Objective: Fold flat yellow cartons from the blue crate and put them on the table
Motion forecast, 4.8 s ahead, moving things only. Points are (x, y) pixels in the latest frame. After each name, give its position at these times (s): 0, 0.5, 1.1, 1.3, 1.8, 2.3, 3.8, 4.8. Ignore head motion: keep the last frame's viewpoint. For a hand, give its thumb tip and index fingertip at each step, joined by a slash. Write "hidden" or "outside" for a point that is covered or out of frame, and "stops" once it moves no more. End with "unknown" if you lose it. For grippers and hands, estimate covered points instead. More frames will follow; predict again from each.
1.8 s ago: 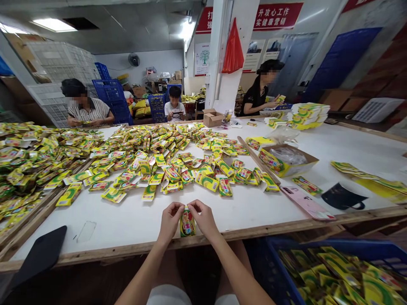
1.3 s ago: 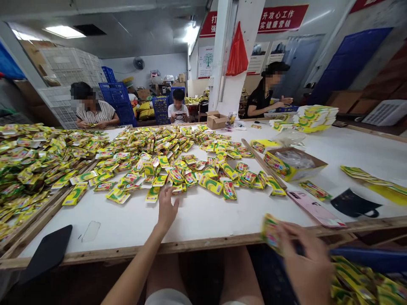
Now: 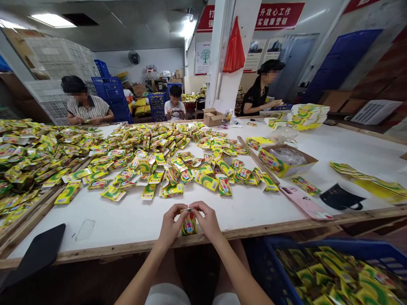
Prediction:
small yellow carton: (189, 222) (189, 222) (189, 222) (189, 222) (189, 223) (354, 274) hidden hidden
small yellow carton: (172, 190) (172, 190) (172, 190) (172, 190) (172, 190) (173, 188) (185, 222) (213, 218)
left hand: (187, 211)/(187, 207) (186, 208)/(187, 207) (186, 208)/(186, 209) (186, 207)/(186, 207) (187, 213)/(189, 211) (172, 195)/(173, 185) (185, 212)/(186, 210) (178, 208)/(174, 198)
right hand: (193, 208)/(190, 207) (191, 205)/(189, 207) (190, 205)/(189, 207) (190, 205)/(189, 207) (190, 212)/(188, 212) (336, 245)/(330, 239) (189, 210)/(186, 210) (221, 212)/(219, 208)

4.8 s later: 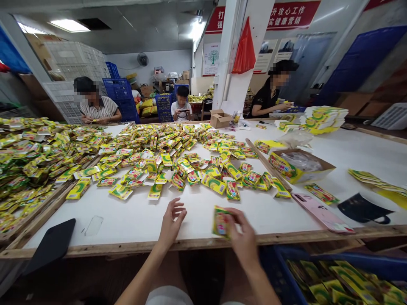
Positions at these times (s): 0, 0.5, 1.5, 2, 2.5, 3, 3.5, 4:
small yellow carton: (176, 180) (171, 179) (200, 223) (201, 223) (200, 225) hidden hidden hidden
small yellow carton: hidden hidden (175, 174) (175, 174) (175, 174) (174, 175) (200, 216) (200, 220)
left hand: (184, 209)/(181, 199) (177, 183)/(169, 177) (196, 214)/(198, 209) (197, 207)/(197, 208) (198, 215)/(199, 214) (183, 191)/(180, 185) (199, 213)/(199, 207) (197, 212)/(189, 202)

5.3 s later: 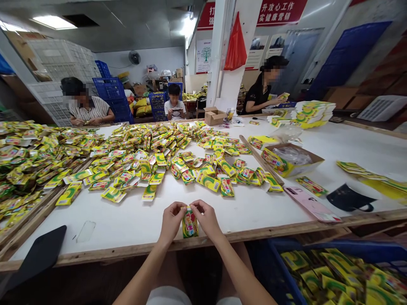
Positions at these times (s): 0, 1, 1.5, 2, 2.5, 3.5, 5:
small yellow carton: (156, 178) (156, 178) (156, 178) (157, 193) (188, 209) (199, 221) (375, 276)
small yellow carton: (149, 193) (149, 193) (149, 193) (149, 193) (149, 193) (149, 193) (181, 210)
left hand: (187, 206)/(187, 207) (144, 171)/(144, 173) (139, 187)/(139, 178) (155, 186)/(155, 187) (182, 215)/(177, 203) (195, 214)/(198, 210) (182, 204)/(178, 199)

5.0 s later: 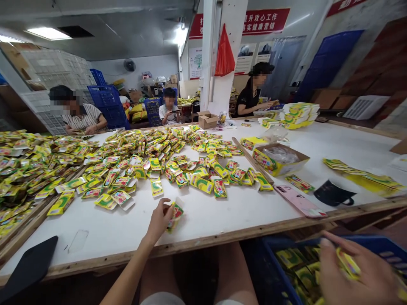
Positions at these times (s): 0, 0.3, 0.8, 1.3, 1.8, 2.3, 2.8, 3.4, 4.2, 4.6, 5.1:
small yellow carton: (174, 213) (190, 221) (187, 225) (188, 226) (199, 219) hidden hidden hidden hidden hidden hidden
small yellow carton: hidden hidden hidden hidden hidden hidden hidden (182, 198) (202, 221) (199, 226) (197, 227)
small yellow carton: (156, 188) (156, 188) (156, 188) (156, 188) (156, 188) (156, 188) (157, 202) (158, 226) stops
left hand: (175, 208)/(172, 203) (184, 214)/(181, 205) (184, 213)/(185, 208) (186, 211)/(186, 210) (177, 214)/(178, 206) (99, 180)/(96, 180) unknown
right hand: (326, 239)/(325, 234) (201, 216)/(199, 209) (191, 210)/(189, 209) (190, 208)/(187, 210) (211, 215)/(208, 215) unknown

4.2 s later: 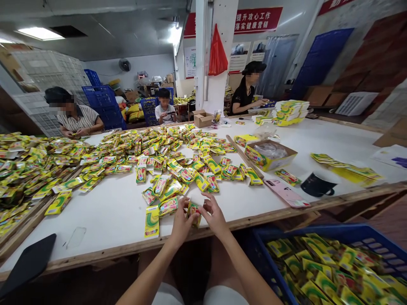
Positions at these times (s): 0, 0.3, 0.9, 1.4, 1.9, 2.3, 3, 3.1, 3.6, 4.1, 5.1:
small yellow carton: (193, 213) (191, 218) (189, 219) stops
left hand: (198, 212)/(190, 199) (189, 211)/(187, 206) (186, 210)/(187, 207) (185, 208)/(185, 206) (187, 206)/(186, 206) (186, 210)/(186, 208) (185, 207)/(186, 209) (185, 207)/(186, 210) (181, 208)/(183, 206) (181, 209)/(183, 209) (182, 209)/(183, 210)
right hand: (201, 206)/(201, 195) (196, 206)/(192, 206) (192, 207)/(188, 206) (192, 205)/(189, 205) (190, 202)/(188, 205) (190, 208)/(189, 208) (188, 210)/(187, 208) (189, 210)/(187, 207) (187, 210)/(184, 208) stops

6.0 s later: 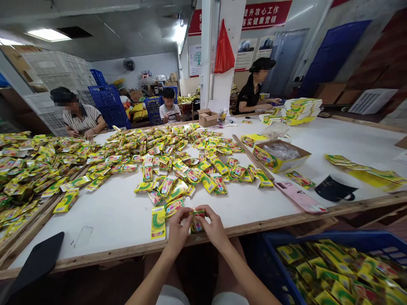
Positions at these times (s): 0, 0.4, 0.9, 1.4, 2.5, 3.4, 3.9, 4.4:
small yellow carton: (198, 221) (333, 237) hidden hidden hidden hidden hidden hidden
small yellow carton: (174, 206) (182, 205) (195, 217) (194, 220) (297, 229) hidden hidden hidden
small yellow carton: hidden hidden (179, 201) (179, 201) (180, 204) (190, 220) (193, 221) (194, 223)
left hand: (193, 214)/(194, 210) (182, 210)/(179, 196) (198, 217)/(190, 204) (191, 210)/(191, 206) (188, 208)/(179, 197) (189, 212)/(189, 209) stops
right hand: (198, 214)/(196, 209) (310, 227)/(311, 221) (201, 212)/(202, 204) (197, 207)/(194, 205) (279, 217)/(279, 214) (197, 207)/(197, 203) (195, 207)/(194, 208) (194, 208)/(193, 208)

